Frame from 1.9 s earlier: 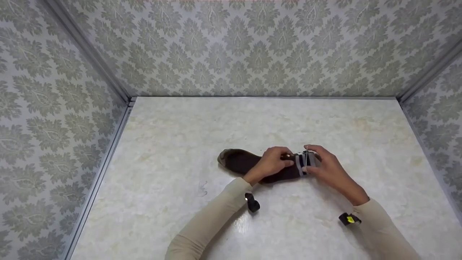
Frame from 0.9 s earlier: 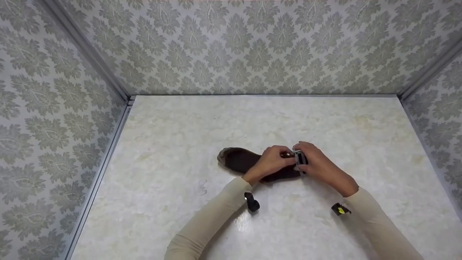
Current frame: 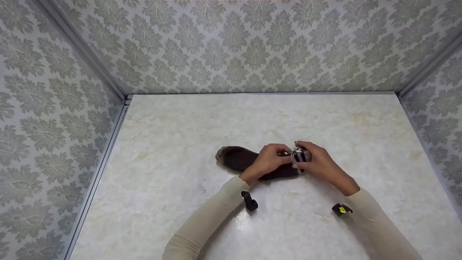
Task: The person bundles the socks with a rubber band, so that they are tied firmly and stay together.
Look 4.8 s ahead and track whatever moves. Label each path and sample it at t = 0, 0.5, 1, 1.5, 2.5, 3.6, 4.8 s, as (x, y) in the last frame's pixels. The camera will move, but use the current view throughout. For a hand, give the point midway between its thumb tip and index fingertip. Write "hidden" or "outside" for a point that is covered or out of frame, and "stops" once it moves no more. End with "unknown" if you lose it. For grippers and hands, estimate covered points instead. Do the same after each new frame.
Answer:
left hand: (289, 155) (287, 151) (288, 153) (289, 151) (284, 151) (287, 153) (278, 143)
right hand: (291, 152) (293, 153) (293, 155) (298, 152) (298, 156) (302, 144) (294, 154)

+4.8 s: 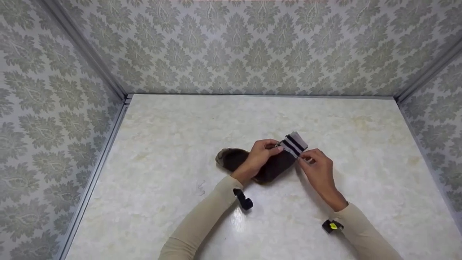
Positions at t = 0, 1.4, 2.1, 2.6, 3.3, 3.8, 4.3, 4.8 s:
thin pale rubber band: (290, 151) (289, 158) (291, 160) (292, 174) (287, 181) (305, 187) (310, 190) (305, 199)
right hand: (294, 157) (288, 166) (291, 172) (289, 189) (278, 212) (296, 188) (320, 165) (307, 176)

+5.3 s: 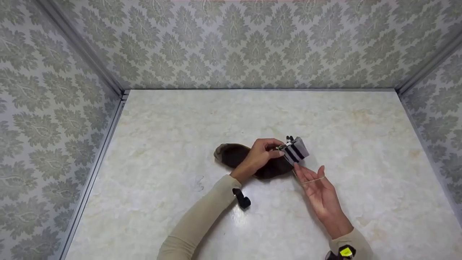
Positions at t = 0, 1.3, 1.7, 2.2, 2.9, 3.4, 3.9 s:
thin pale rubber band: (302, 179) (308, 170) (310, 166) (308, 163) stops
right hand: (305, 164) (305, 156) (299, 155) (296, 154) (292, 153) stops

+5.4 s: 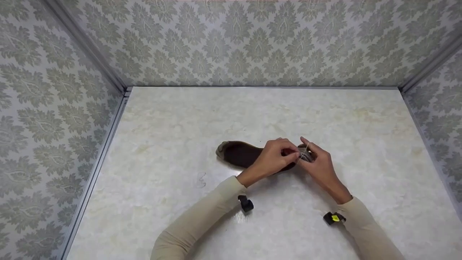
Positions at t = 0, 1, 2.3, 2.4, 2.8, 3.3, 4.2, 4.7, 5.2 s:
thin pale rubber band: (304, 152) (302, 155) (294, 162) (292, 161) (289, 163) (290, 162) (297, 160) stops
left hand: (296, 153) (293, 160) (289, 149) (286, 149) (281, 150) (284, 152) (255, 147) (232, 143) (225, 144)
right hand: (293, 147) (295, 148) (289, 159) (289, 160) (291, 160) (292, 153) (307, 149) (299, 165) (294, 168)

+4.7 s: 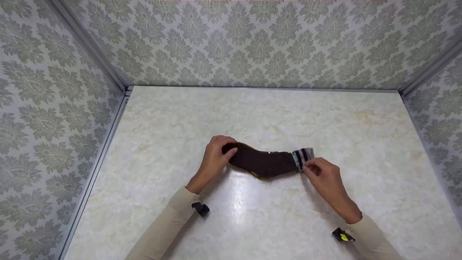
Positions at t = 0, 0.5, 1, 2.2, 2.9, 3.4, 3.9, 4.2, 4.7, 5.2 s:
thin pale rubber band: (297, 162) (297, 159) (296, 159) (295, 157) (298, 152) (296, 150) (295, 149) (296, 148) (298, 147) (299, 145)
right hand: (299, 166) (294, 169) (295, 170) (295, 169) (299, 162) (298, 158) (297, 159) (297, 156) (302, 157) (303, 152)

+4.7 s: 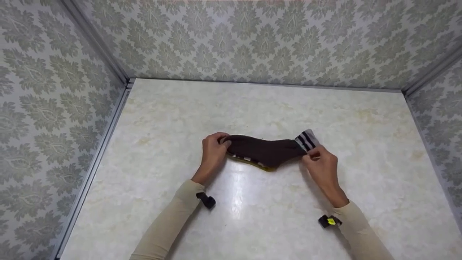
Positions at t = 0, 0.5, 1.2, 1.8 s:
thin pale rubber band: (300, 144) (301, 143) (300, 155) (299, 159)

